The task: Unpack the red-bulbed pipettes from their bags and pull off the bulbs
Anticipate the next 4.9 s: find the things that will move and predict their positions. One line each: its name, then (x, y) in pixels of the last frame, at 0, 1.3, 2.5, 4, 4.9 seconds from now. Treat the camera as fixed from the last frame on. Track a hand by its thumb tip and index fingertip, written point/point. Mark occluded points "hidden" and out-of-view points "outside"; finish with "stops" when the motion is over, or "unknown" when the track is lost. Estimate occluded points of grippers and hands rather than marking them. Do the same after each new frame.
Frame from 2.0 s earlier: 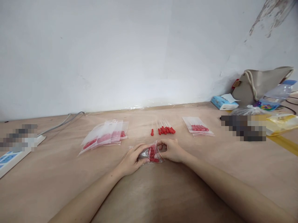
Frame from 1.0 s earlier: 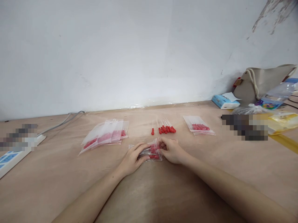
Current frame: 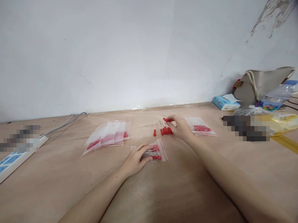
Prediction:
red-bulbed pipettes: (165, 120) (158, 130) stops
red-bulbed pipettes: (154, 149) (158, 149) (167, 143) hidden hidden
right hand: (168, 122)/(167, 120) (161, 151)/(159, 148) (171, 141)/(170, 139) (167, 151)/(166, 151) (161, 161)/(160, 158)

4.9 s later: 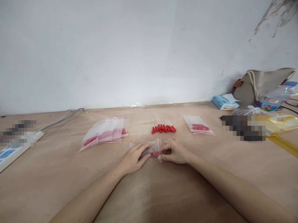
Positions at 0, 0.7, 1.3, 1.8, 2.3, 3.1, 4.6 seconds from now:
clear zip bag: (150, 152) (153, 152) (148, 151) (145, 149) (107, 127) (110, 128) (110, 128)
clear zip bag: (197, 123) (197, 123) (197, 123) (195, 124) (196, 120) (155, 156) (152, 152)
red-bulbed pipette: (155, 155) (178, 120) (171, 127) (172, 128) (172, 128) hidden hidden
left hand: (149, 155)/(153, 145) (151, 160)/(154, 148) (142, 147)/(141, 143) (136, 144)/(137, 142) (106, 126)/(103, 122) (148, 151)/(154, 144) (156, 144)/(161, 147)
right hand: (158, 158)/(157, 155) (180, 123)/(181, 121) (171, 127)/(172, 127) (191, 125)/(202, 120) (200, 119)/(205, 116) (158, 143)/(160, 136) (156, 151)/(164, 142)

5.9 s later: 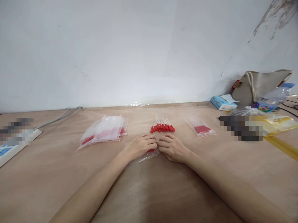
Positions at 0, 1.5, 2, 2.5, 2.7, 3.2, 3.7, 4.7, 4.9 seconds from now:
red-bulbed pipettes: hidden (155, 148) (159, 147) (182, 118) (181, 120) (174, 125) (176, 127) stops
left hand: (155, 148)/(155, 149) (143, 155)/(144, 140) (142, 154)/(144, 141) (142, 154)/(144, 141) (142, 154)/(144, 142) (142, 154)/(144, 142) (142, 154)/(143, 142) (144, 156)/(145, 144) (145, 159)/(148, 145)
right hand: (160, 148)/(158, 151) (156, 153)/(157, 150) (163, 151)/(160, 147) (186, 121)/(187, 117) (181, 122)/(184, 119) (176, 127)/(175, 125) (179, 124)/(178, 125) (156, 147)/(155, 146) (154, 151)/(154, 147)

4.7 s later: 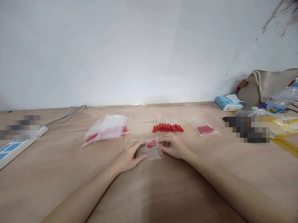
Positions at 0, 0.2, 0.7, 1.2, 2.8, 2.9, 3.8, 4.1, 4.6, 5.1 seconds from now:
clear zip bag: (149, 149) (150, 150) (150, 151) (152, 151) (105, 117) (105, 117) (104, 124) stops
clear zip bag: (203, 127) (203, 127) (203, 127) (203, 127) (202, 118) (197, 115) (158, 157) (155, 154) (150, 158) (147, 161)
red-bulbed pipettes: (150, 145) (152, 146) (154, 148) (185, 113) hidden hidden hidden hidden hidden hidden
left hand: (146, 155)/(147, 143) (147, 158)/(150, 144) (147, 157)/(149, 144) (147, 158)/(154, 150) (99, 118)/(97, 118) unknown
right hand: (158, 147)/(157, 145) (156, 150)/(156, 146) (158, 151)/(158, 148) (188, 114)/(187, 110) (208, 117)/(208, 118) (206, 112)/(207, 113) (167, 145)/(178, 151) (161, 151)/(166, 154) (155, 154)/(161, 156) (153, 157)/(158, 158)

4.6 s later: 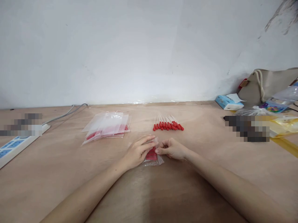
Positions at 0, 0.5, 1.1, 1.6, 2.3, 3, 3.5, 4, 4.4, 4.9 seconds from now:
clear zip bag: (151, 155) (148, 158) (144, 159) (140, 164) (144, 160) (149, 148) stops
red-bulbed pipettes: hidden hidden hidden hidden hidden hidden (153, 145) (170, 129) (156, 119) (151, 127)
left hand: (150, 148)/(159, 144) (152, 150)/(156, 150) (149, 147)/(155, 149) (150, 150)/(153, 153) (147, 152)/(152, 140) (146, 155)/(149, 139) (147, 156)/(150, 141) stops
right hand: (155, 152)/(161, 154) (153, 154)/(158, 156) (157, 151)/(158, 152) (157, 154)/(155, 156) (162, 157)/(158, 158) (157, 146)/(152, 145) (152, 149)/(151, 146) (174, 126)/(174, 124) (156, 121)/(153, 120) (150, 130)/(149, 128)

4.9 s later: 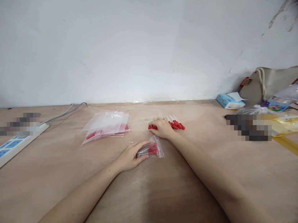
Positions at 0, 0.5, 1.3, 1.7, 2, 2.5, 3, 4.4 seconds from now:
red-bulbed pipettes: (151, 149) (152, 149) (154, 149) (162, 143) (170, 134) (158, 118) (157, 123) hidden
left hand: (148, 156)/(150, 142) (148, 156)/(150, 141) (148, 156)/(152, 142) (148, 155)/(152, 142) (148, 156)/(152, 143) (148, 156)/(152, 143) (148, 155)/(152, 144) (116, 129)/(121, 123)
right hand: (151, 130)/(149, 127) (162, 137)/(162, 138) (157, 155)/(154, 150) (166, 140)/(165, 138) (173, 130)/(173, 128) (160, 119)/(155, 117) (157, 127)/(154, 123) (164, 141)/(162, 132)

